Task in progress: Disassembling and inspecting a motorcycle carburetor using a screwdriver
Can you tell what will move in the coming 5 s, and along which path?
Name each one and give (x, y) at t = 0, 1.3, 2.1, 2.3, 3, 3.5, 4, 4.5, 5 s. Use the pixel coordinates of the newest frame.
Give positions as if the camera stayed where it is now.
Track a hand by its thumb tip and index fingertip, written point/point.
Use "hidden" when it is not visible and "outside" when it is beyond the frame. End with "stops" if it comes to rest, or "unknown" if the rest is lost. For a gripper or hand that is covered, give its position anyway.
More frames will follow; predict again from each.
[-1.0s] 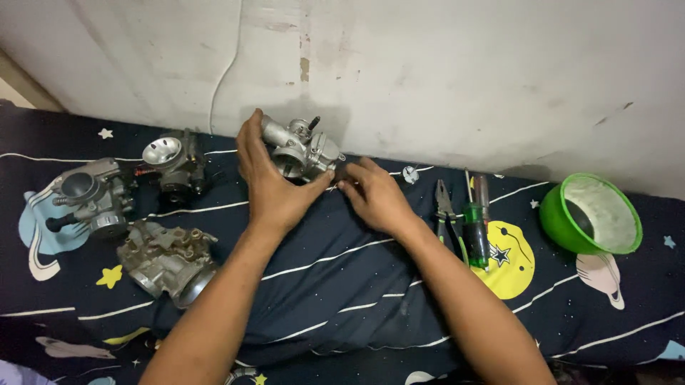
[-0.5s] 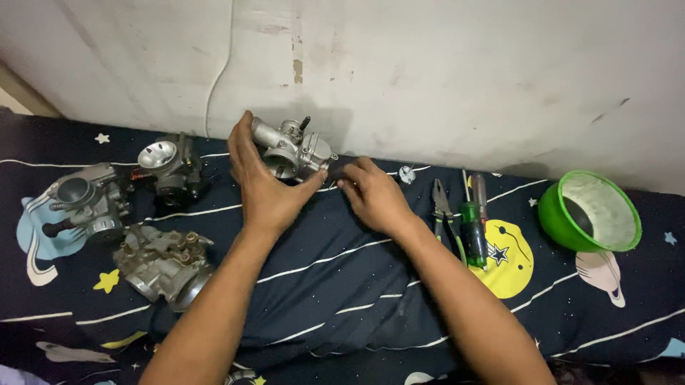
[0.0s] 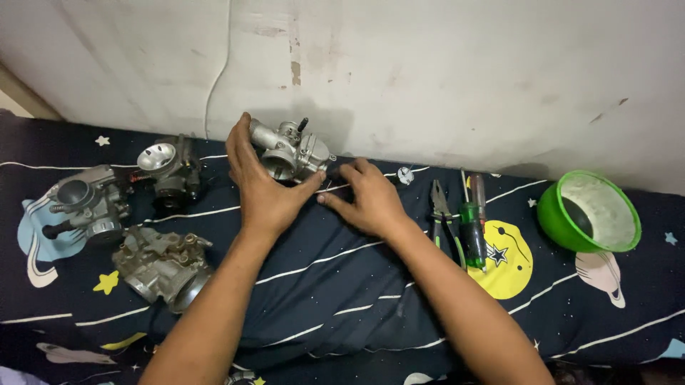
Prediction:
silver carburetor with wire loop: (290, 152) (335, 181) (361, 218) (365, 225) (372, 211) (361, 210) (360, 208) (353, 197) (342, 188)
left hand: (319, 177)/(245, 112) (355, 219)/(319, 138) (363, 265)/(365, 177) (361, 264)/(378, 182) (367, 256)/(353, 176) (367, 245)/(352, 192) (362, 240)/(351, 188) (352, 215)/(341, 177) (334, 194)/(331, 170)
right hand: (324, 198)/(339, 182) (362, 195)/(368, 173) (380, 203)/(379, 192) (379, 207)/(379, 187) (384, 196)/(385, 182) (400, 196)/(384, 183) (403, 198)/(384, 180) (380, 241)/(380, 230) (373, 251)/(366, 241)

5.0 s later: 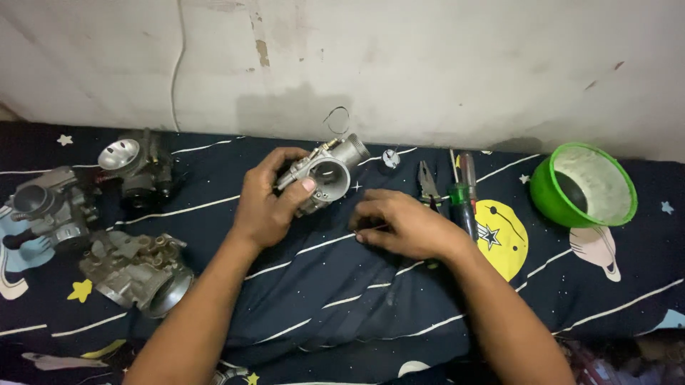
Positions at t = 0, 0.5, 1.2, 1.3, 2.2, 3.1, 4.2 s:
silver carburetor with wire loop: (322, 174) (301, 158) (248, 127) (250, 126) (265, 132) (269, 133) (331, 192)
left hand: (313, 182)/(310, 156) (280, 161)/(291, 145) (231, 135)/(239, 130) (231, 135)/(241, 130) (249, 138)/(249, 129) (252, 136)/(250, 129) (315, 188)/(327, 174)
right hand: (359, 239)/(352, 229) (350, 223)/(353, 216) (323, 166)/(321, 164) (324, 165)/(322, 162) (329, 165)/(323, 164) (337, 173)/(331, 165) (362, 201)/(357, 150)

